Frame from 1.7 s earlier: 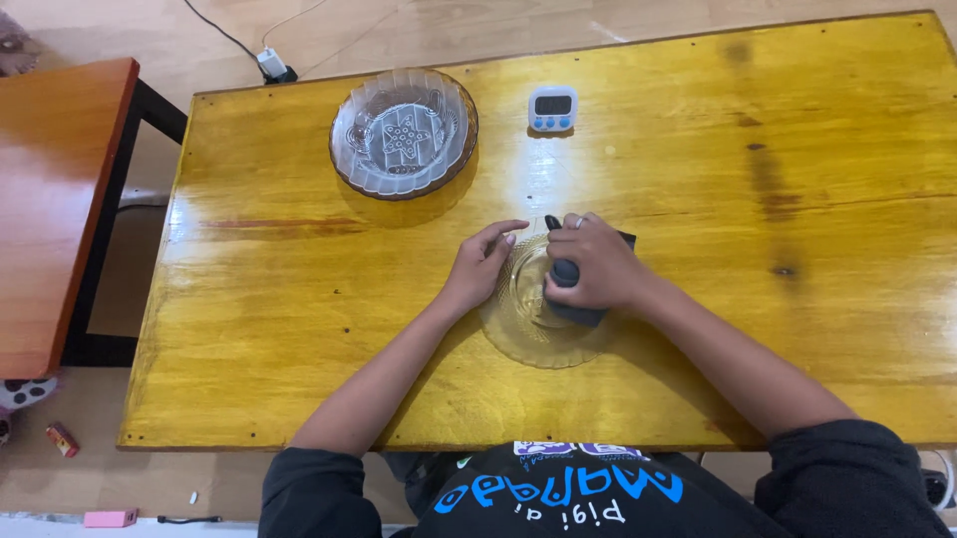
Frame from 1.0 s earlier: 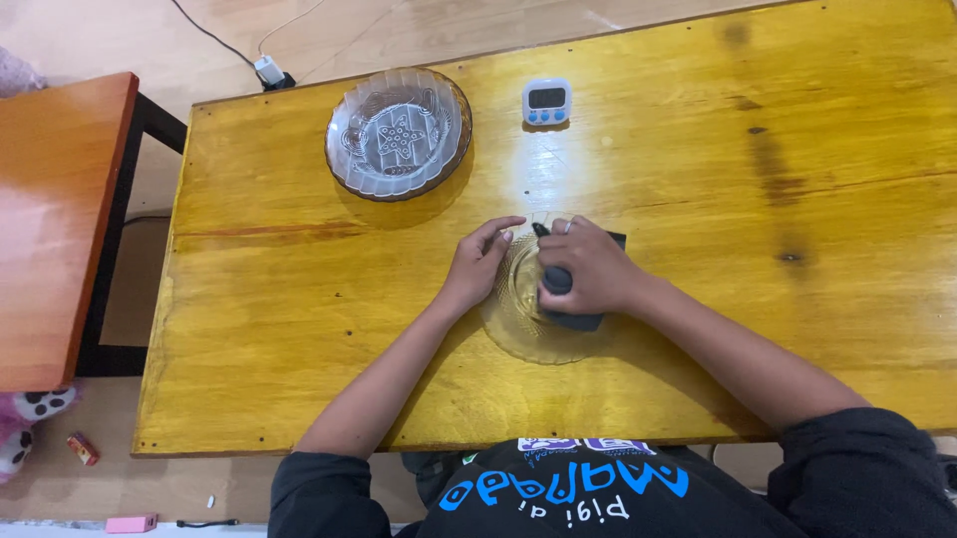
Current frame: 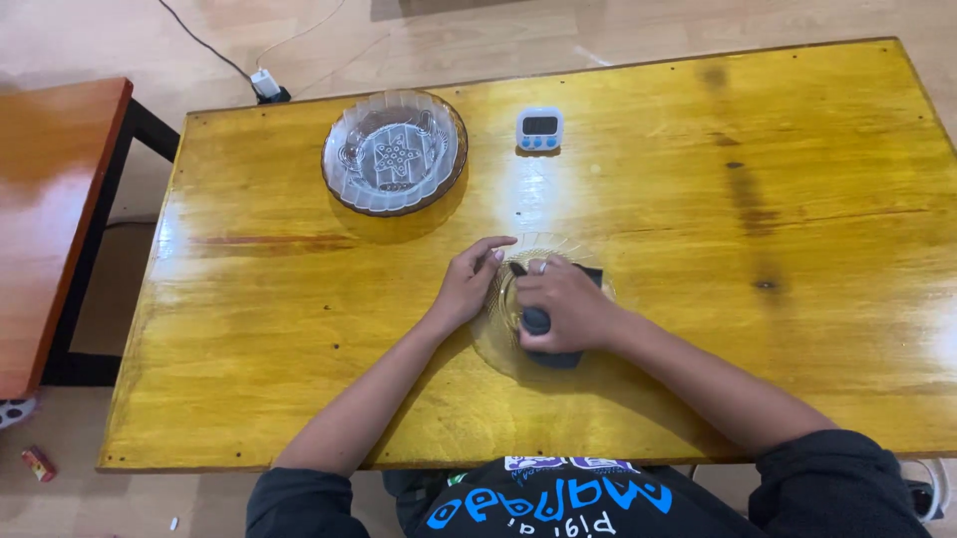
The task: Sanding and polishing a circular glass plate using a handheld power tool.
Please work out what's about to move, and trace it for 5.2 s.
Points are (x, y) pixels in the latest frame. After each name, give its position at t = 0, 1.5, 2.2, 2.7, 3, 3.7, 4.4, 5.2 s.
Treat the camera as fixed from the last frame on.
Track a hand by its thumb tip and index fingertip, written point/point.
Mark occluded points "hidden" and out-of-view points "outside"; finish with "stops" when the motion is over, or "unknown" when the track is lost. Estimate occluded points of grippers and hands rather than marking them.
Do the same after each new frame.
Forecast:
black handheld sander: (553, 317) (558, 307) (551, 318) (552, 318) (556, 311) (536, 333) (560, 294) (541, 329)
right hand: (521, 334)/(530, 314) (525, 318)/(536, 301) (520, 332)/(534, 320) (519, 330)/(528, 315) (526, 325)/(537, 309) (506, 351)/(520, 334) (528, 301)/(545, 288) (512, 348)/(524, 332)

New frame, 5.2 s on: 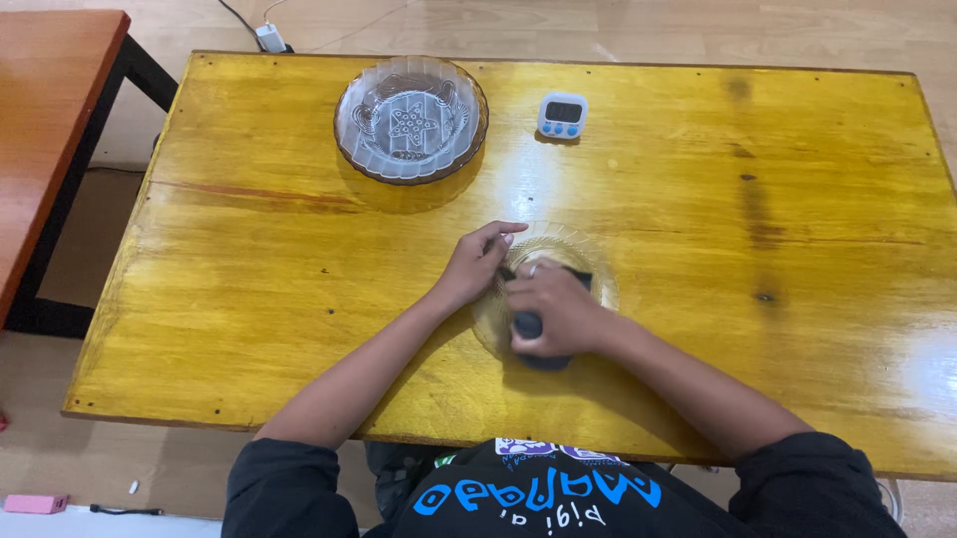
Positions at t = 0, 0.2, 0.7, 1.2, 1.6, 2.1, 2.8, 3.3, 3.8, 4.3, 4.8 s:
black handheld sander: (544, 318) (570, 278) (567, 284) (562, 292) (565, 288) (551, 310) (567, 282) (570, 279) (567, 283) (559, 296) (560, 297)
right hand: (514, 335)/(527, 320) (538, 286)/(554, 274) (534, 291)/(552, 277) (531, 301)/(541, 288) (531, 299)/(544, 284) (521, 328)/(528, 310) (536, 289)/(547, 278) (537, 282)/(551, 271) (534, 290)/(550, 279) (527, 308)/(539, 293) (525, 304)/(542, 293)

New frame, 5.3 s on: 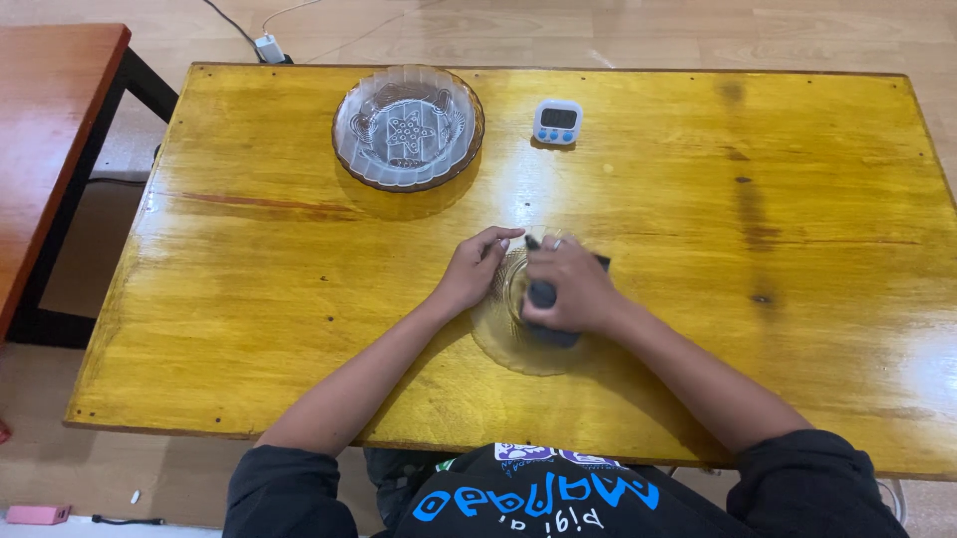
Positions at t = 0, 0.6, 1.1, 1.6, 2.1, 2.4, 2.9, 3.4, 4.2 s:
black handheld sander: (559, 294) (546, 321) (548, 313) (552, 306) (548, 323) (564, 299) (559, 309) (563, 300) (554, 309)
right hand: (526, 303)/(541, 290) (515, 337)/(530, 323) (518, 326)/(530, 311) (523, 318)/(533, 305) (516, 339)/(531, 323) (530, 309)/(542, 294) (524, 321)/(537, 307) (528, 312)/(540, 295) (523, 322)/(533, 307)

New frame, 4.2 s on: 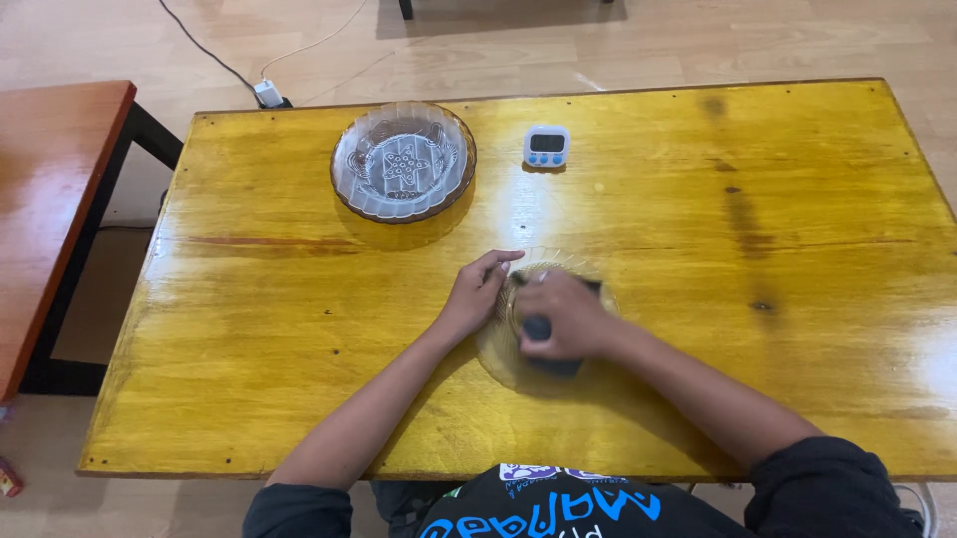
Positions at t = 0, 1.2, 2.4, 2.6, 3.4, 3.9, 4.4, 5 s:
black handheld sander: (553, 326) (547, 344) (565, 310) (550, 339) (565, 310) (560, 317) (566, 308) (546, 350)
right hand: (524, 340)/(532, 325) (520, 363)/(530, 347) (534, 319)/(545, 305) (523, 359)/(533, 342) (533, 322)/(544, 309) (529, 328)/(537, 313) (534, 316)/(544, 307) (520, 366)/(532, 351)

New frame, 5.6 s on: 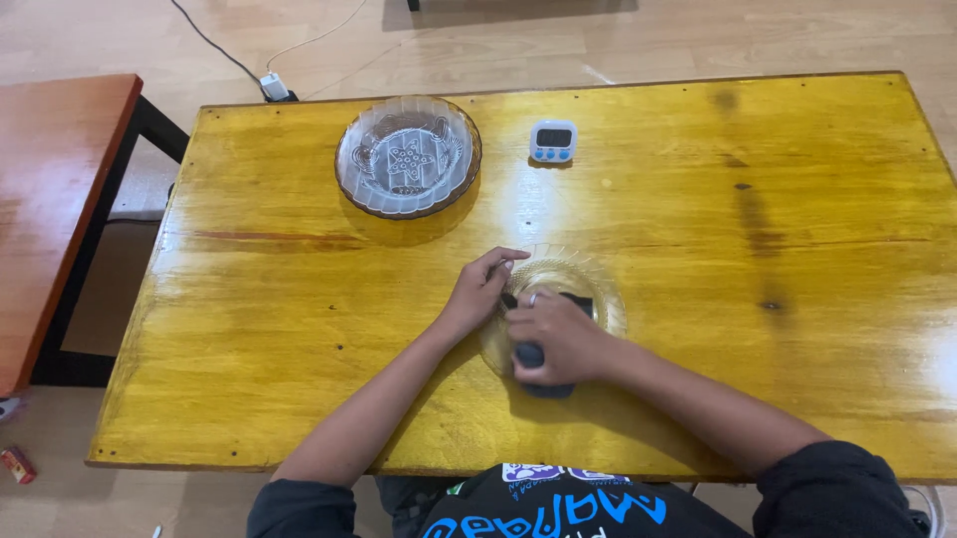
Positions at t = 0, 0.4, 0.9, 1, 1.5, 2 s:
right hand: (519, 359)/(530, 344) (519, 369)/(528, 351) (515, 380)/(524, 362) (521, 358)/(527, 337) (522, 349)/(531, 335) (517, 357)/(529, 341)

